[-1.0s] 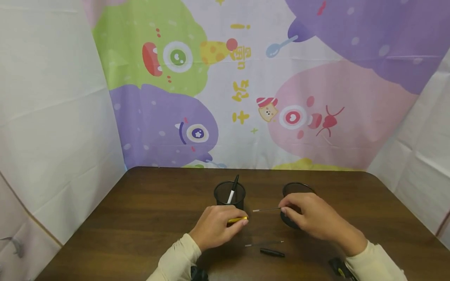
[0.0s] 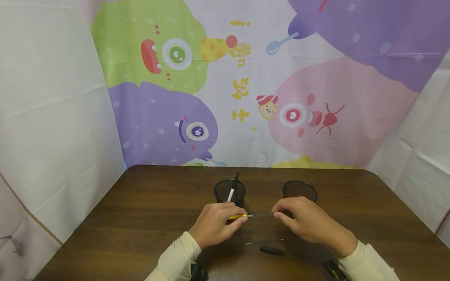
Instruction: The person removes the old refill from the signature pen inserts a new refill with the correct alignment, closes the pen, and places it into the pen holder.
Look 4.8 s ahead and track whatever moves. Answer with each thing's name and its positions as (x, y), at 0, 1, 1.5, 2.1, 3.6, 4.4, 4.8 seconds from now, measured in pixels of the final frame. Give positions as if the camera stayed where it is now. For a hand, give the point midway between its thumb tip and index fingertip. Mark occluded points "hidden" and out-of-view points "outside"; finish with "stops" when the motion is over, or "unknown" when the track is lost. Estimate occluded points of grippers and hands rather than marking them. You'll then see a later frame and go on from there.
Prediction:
thin pen refill: (265, 214) (257, 221) (256, 221) (256, 221) (255, 221) (255, 219) (255, 218)
right hand: (269, 211) (258, 218) (258, 218) (257, 220) (252, 221) (261, 228) (265, 238)

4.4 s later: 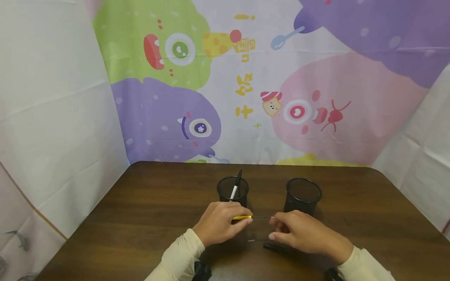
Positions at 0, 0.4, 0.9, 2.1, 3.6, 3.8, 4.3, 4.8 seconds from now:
black pen grip section: (274, 247) (269, 246) (271, 246) (274, 245) (272, 236) (273, 235) (276, 224) (277, 220)
right hand: (265, 226) (268, 236) (269, 241) (274, 242) (273, 235) (273, 233) (276, 225) (277, 219)

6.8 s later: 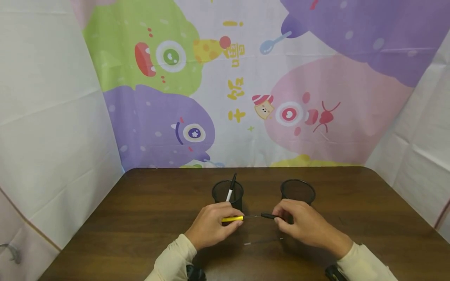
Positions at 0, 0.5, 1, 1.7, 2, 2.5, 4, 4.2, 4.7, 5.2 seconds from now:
black pen grip section: (270, 216) (266, 220) (262, 221) (262, 221) (262, 220) (262, 218) (264, 217) stops
right hand: (271, 215) (267, 218) (263, 219) (262, 218) stops

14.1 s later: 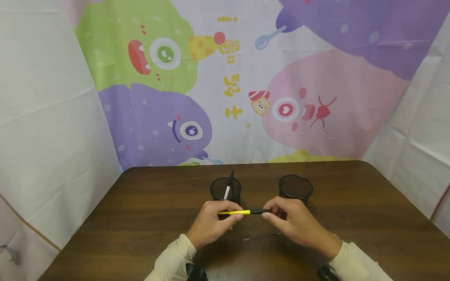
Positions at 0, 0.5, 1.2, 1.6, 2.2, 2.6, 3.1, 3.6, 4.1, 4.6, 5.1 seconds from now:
yellow pen barrel: (234, 212) (235, 213) (237, 213) (237, 214) (238, 220) (236, 219) (235, 216) (234, 213) (236, 209) (235, 201) (234, 192)
black pen grip section: (261, 212) (262, 211) (262, 210) (262, 210) (260, 212) (258, 211) (255, 206) (252, 201) (253, 200) (252, 191) (250, 182)
left hand: (241, 211) (241, 211) (242, 211) (243, 212) (245, 216) (243, 216) (241, 212) (239, 210) (241, 207) (240, 200) (237, 191)

